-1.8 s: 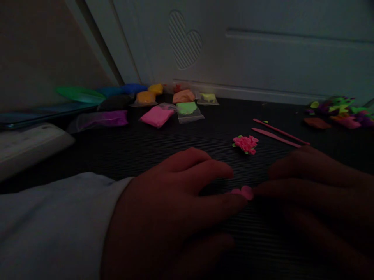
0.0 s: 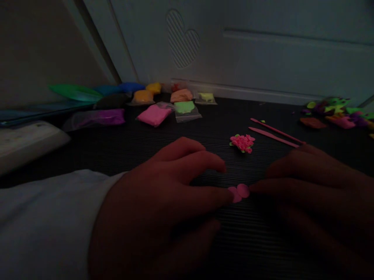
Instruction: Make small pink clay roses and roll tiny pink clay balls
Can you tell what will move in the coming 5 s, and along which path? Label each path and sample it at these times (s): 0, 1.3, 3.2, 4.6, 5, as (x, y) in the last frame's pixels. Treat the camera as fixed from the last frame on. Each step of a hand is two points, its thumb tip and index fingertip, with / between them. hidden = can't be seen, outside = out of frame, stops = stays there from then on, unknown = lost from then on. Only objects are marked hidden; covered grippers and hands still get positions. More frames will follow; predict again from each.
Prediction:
left hand: (212, 214)/(242, 200) (208, 211)/(220, 212) unknown
right hand: (277, 203)/(255, 197) (279, 200)/(258, 199) (279, 201)/(261, 200) (279, 202)/(249, 192) (278, 201)/(247, 190)

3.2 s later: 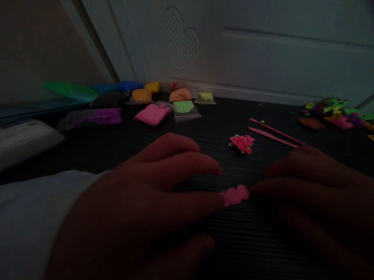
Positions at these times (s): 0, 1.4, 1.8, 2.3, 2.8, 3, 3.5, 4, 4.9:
pink clay petal piece: (233, 195) (241, 193) (239, 196) (227, 198) (226, 198) (226, 197) (236, 194) (237, 196) (242, 193)
right hand: (280, 202)/(262, 202) (280, 203)/(249, 193) (279, 203)/(247, 191) (276, 209)/(239, 190) (269, 212)/(234, 200) (266, 217)/(233, 201) (274, 205)/(248, 195) (274, 211)/(242, 198) (279, 209)/(256, 204)

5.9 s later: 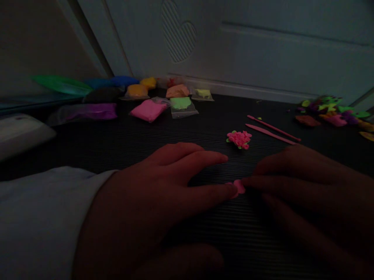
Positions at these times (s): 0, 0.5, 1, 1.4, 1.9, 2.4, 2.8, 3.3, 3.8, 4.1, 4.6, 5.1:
right hand: (269, 200)/(243, 190) (269, 200)/(245, 190) (269, 202)/(249, 198) (270, 201)/(253, 201) (272, 205)/(254, 209) (270, 205)/(247, 195) (267, 206)/(247, 197) (265, 210)/(241, 196) (261, 202)/(236, 187) (267, 209)/(240, 197) (269, 211)/(242, 198) (269, 213)/(241, 201)

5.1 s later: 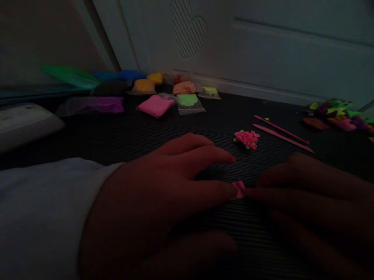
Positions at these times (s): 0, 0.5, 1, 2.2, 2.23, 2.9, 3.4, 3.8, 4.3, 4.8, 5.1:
pink clay petal piece: (239, 189) (236, 190) (233, 190) (236, 191) (236, 191) (235, 190) (230, 191) (227, 189) (224, 193) stops
left hand: (231, 243)/(252, 195) (233, 247)/(240, 204) (233, 252)/(236, 204) (230, 249)/(242, 199) (230, 248)/(242, 198) (232, 253)/(240, 202) (232, 250)/(230, 210) (223, 227)/(219, 215) (211, 222)/(213, 218) (210, 210)/(220, 208) (210, 204)/(224, 204)
right hand: (277, 214)/(249, 201) (276, 213)/(250, 198) (270, 214)/(243, 197) (267, 216)/(241, 200) (267, 217)/(241, 202) (270, 219)/(243, 204) (269, 217)/(239, 202) (266, 223)/(233, 202) (265, 219)/(239, 204) (257, 216)/(237, 203) (256, 219)/(230, 204)

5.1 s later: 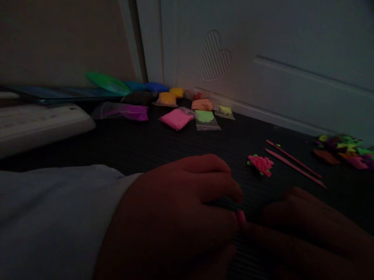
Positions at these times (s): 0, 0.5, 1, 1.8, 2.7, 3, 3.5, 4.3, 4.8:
pink clay petal piece: (240, 219) (238, 221) (236, 219) (242, 213) (259, 220) (278, 234) (287, 241) (263, 232) (252, 202)
left hand: (229, 231)/(242, 232) (231, 232)/(242, 238) (226, 214)/(224, 232) (234, 204)/(229, 214) (237, 211)/(249, 202) (264, 232)/(274, 230) (272, 239)/(275, 244) (271, 244)/(269, 236) (255, 206)/(249, 206)
right hand: (273, 254)/(246, 232) (279, 256)/(255, 234) (273, 263)/(238, 235) (276, 276)/(243, 222) (270, 228)/(261, 215) (274, 240)/(280, 235) (275, 245)/(282, 229) (257, 235)/(264, 228) (269, 220)/(249, 193)

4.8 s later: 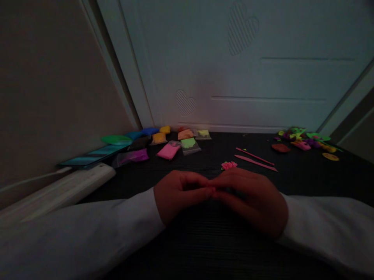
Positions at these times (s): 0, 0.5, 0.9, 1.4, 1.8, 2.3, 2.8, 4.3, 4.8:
pink clay petal piece: (213, 191) (215, 180) (216, 184) (212, 182) (215, 188) (217, 190) (213, 185) (206, 181) (198, 180)
tiny pink clay bit: hidden hidden hidden hidden hidden hidden (236, 158) (245, 190) (233, 188)
left hand: (215, 192)/(215, 194) (217, 180)/(222, 179) (216, 182)/(217, 184) (215, 186)/(217, 184) (216, 190)/(217, 190) (217, 192)/(218, 193) (214, 188)/(211, 189) (210, 186)/(212, 182) (211, 184)/(210, 180)
right hand: (220, 197)/(208, 186) (222, 182)/(212, 177) (220, 189)/(212, 179) (221, 199)/(214, 182) (221, 195)/(209, 184) (223, 196)/(215, 191) (240, 164)/(242, 159) (232, 201)/(244, 194) (231, 196)/(226, 189)

